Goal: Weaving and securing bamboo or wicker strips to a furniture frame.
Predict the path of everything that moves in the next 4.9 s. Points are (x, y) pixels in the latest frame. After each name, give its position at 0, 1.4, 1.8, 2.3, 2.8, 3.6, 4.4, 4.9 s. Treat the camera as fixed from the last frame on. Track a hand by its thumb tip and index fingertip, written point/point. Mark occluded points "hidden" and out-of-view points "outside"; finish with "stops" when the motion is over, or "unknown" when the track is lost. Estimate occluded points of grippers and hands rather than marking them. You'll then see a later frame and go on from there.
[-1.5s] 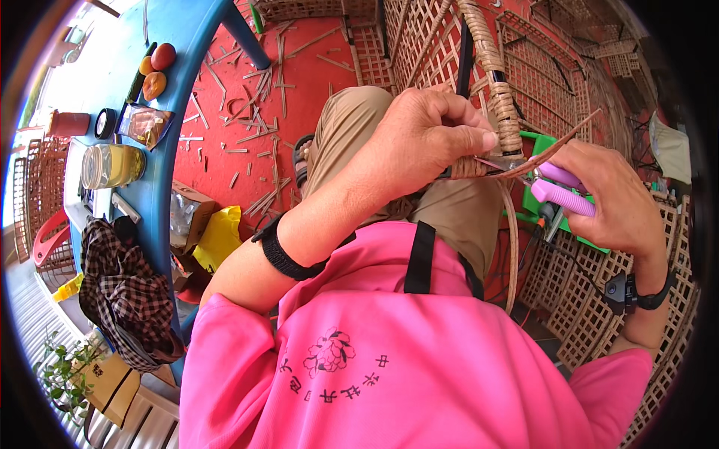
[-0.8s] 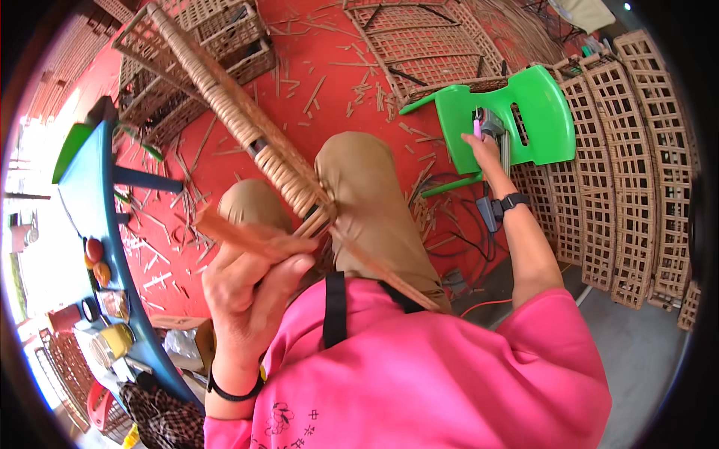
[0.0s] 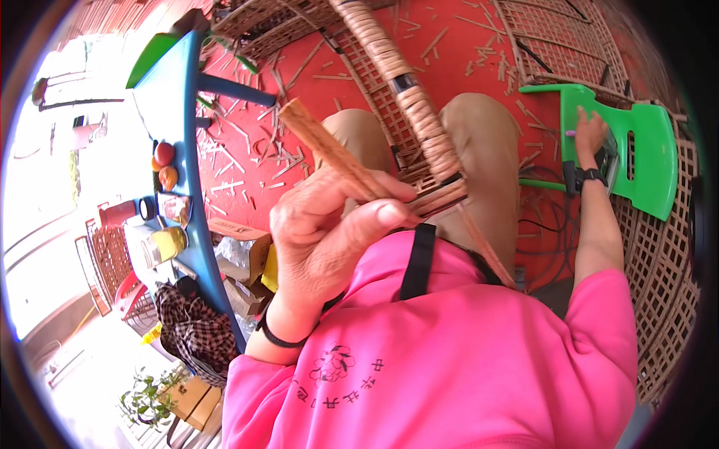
woven wicker furniture frame: (376, 73) (300, 134) (297, 139) (294, 124) (296, 105) (317, 112) (337, 108) (338, 105)
long flat wicker strip: (337, 155) (403, 126) (361, 136) (309, 79) (398, 122) (469, 308) (425, 222) (428, 282)
left hand: (400, 208)/(399, 198) (373, 190)/(364, 197) (369, 198)/(361, 203) (373, 195)/(363, 208) (398, 215)/(376, 203) (401, 226)/(396, 207) (405, 214)/(423, 161) (405, 202)/(419, 162)
right hand: (581, 107)/(597, 112) (344, 278)/(330, 274) (302, 304)/(303, 295) (245, 206)/(262, 218) (308, 77)/(308, 95) (392, 114)/outside (430, 216)/(430, 195) (414, 233)/(433, 239)

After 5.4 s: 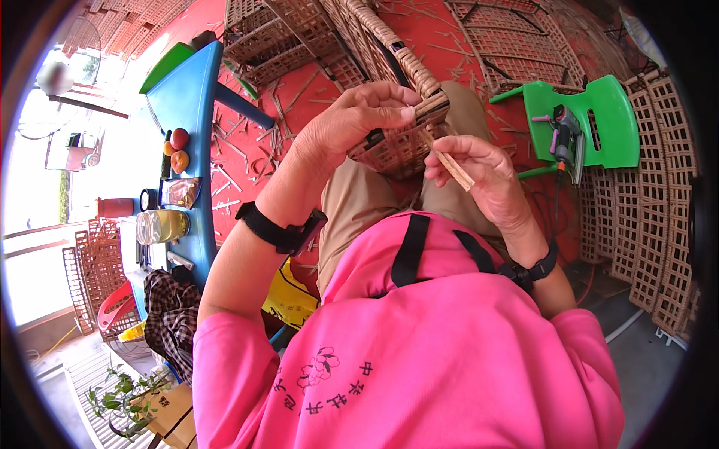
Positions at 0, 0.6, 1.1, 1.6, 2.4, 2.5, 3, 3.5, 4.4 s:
woven wicker furniture frame: (365, 51) (371, 47) (372, 47) (349, 27) (355, 26) (355, 28) (357, 28) (361, 29) (363, 46)
long flat wicker strip: (452, 168) (440, 136) (436, 129) (434, 140) (436, 128) (436, 128) (435, 128) (434, 125) (420, 128)
right hand: (460, 162)/(439, 149) (441, 143)/(440, 144) (435, 138)/(432, 143) (434, 136)/(430, 140) (434, 135)/(429, 140) (434, 135)/(429, 137) (436, 133)/(431, 133) (430, 127)/(426, 129) (428, 128)/(433, 121)

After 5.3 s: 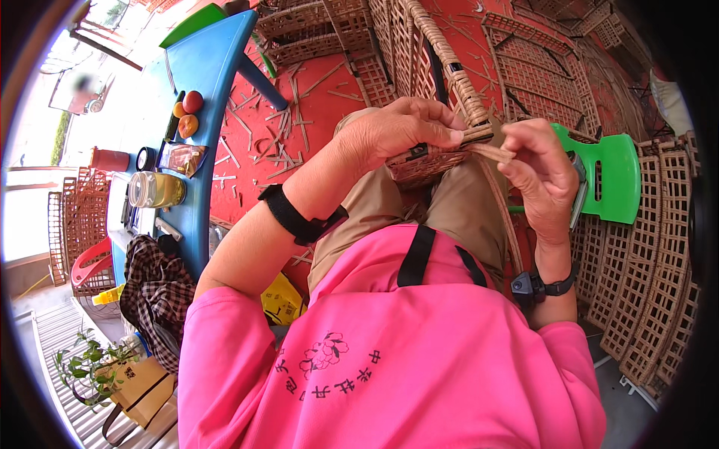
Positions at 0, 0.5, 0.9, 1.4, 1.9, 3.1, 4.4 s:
long flat wicker strip: (490, 153) (512, 194) (473, 193) (512, 173) (517, 170) (440, 91) (462, 161)
left hand: (461, 140)/(464, 134) (460, 140)/(463, 136) (459, 139)/(463, 135) (466, 146)/(469, 139) (465, 143)/(468, 135) (462, 158)/(467, 135) (459, 134)/(458, 121)
right hand: (502, 161)/(507, 138) (493, 160)/(483, 151) (478, 171)/(473, 161) (493, 167)/(481, 160) (488, 158)/(486, 154) (437, 105)/(440, 91) (462, 172)/(464, 169)

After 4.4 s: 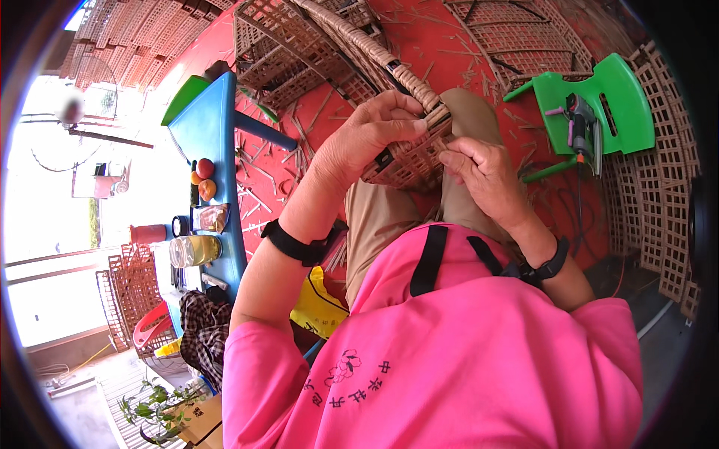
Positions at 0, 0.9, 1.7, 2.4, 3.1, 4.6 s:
woven wicker furniture frame: (354, 65) (361, 61) (362, 66) (358, 65) (357, 67) (310, 54)
right hand: (444, 158)/(448, 155) (442, 142)/(440, 142) (446, 138)/(442, 135) (447, 133)/(447, 134) (446, 138)/(443, 133) (447, 135)/(450, 130)

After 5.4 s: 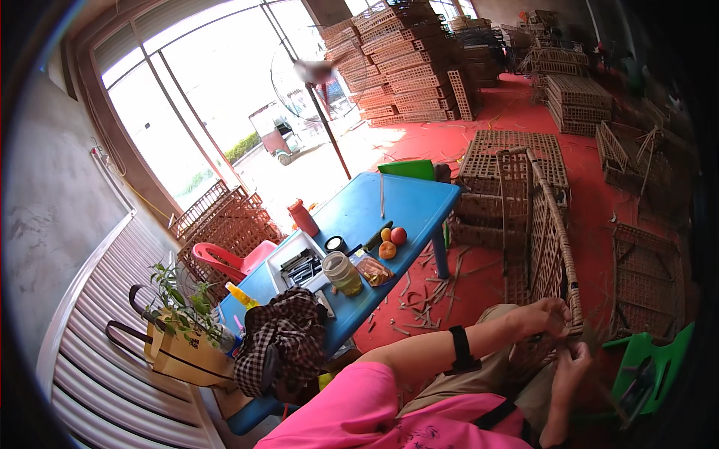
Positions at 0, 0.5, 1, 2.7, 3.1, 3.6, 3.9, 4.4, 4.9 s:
woven wicker furniture frame: (548, 241) (548, 242) (547, 241) (557, 270) stops
right hand: (562, 345)/(563, 347) (563, 347)/(565, 344) (561, 349)/(568, 339) (565, 346)/(578, 330) (567, 343)/(575, 335) (568, 342)/(576, 340) (567, 345)/(576, 344) (565, 347)/(574, 343) (562, 351)/(569, 350)

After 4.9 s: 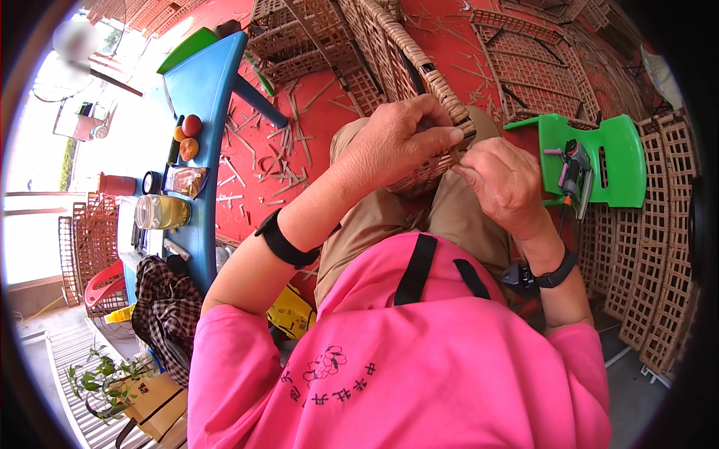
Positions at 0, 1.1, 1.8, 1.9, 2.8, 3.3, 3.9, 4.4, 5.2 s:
woven wicker furniture frame: (393, 63) (391, 66) (394, 66) (395, 67) (401, 56) stops
long flat wicker strip: (455, 163) (460, 136) (492, 181) (493, 183) (492, 188) (492, 188) (489, 199) (462, 142) (464, 140)
left hand: (448, 132)/(442, 128) (444, 131)/(441, 134) (465, 151)/(445, 127) (462, 147)/(441, 130) (456, 125)/(452, 125) (451, 121)/(450, 123) (447, 121)/(447, 123) (451, 115)/(451, 125) (456, 116)/(454, 125)
right hand: (460, 165)/(472, 163) (459, 143)/(470, 139) (454, 132)/(460, 110) (455, 127)/(461, 106) (476, 111)/(465, 99) (489, 126)/(484, 111) (485, 136)/(484, 136) (457, 150)/(478, 129) (459, 148)/(484, 119)

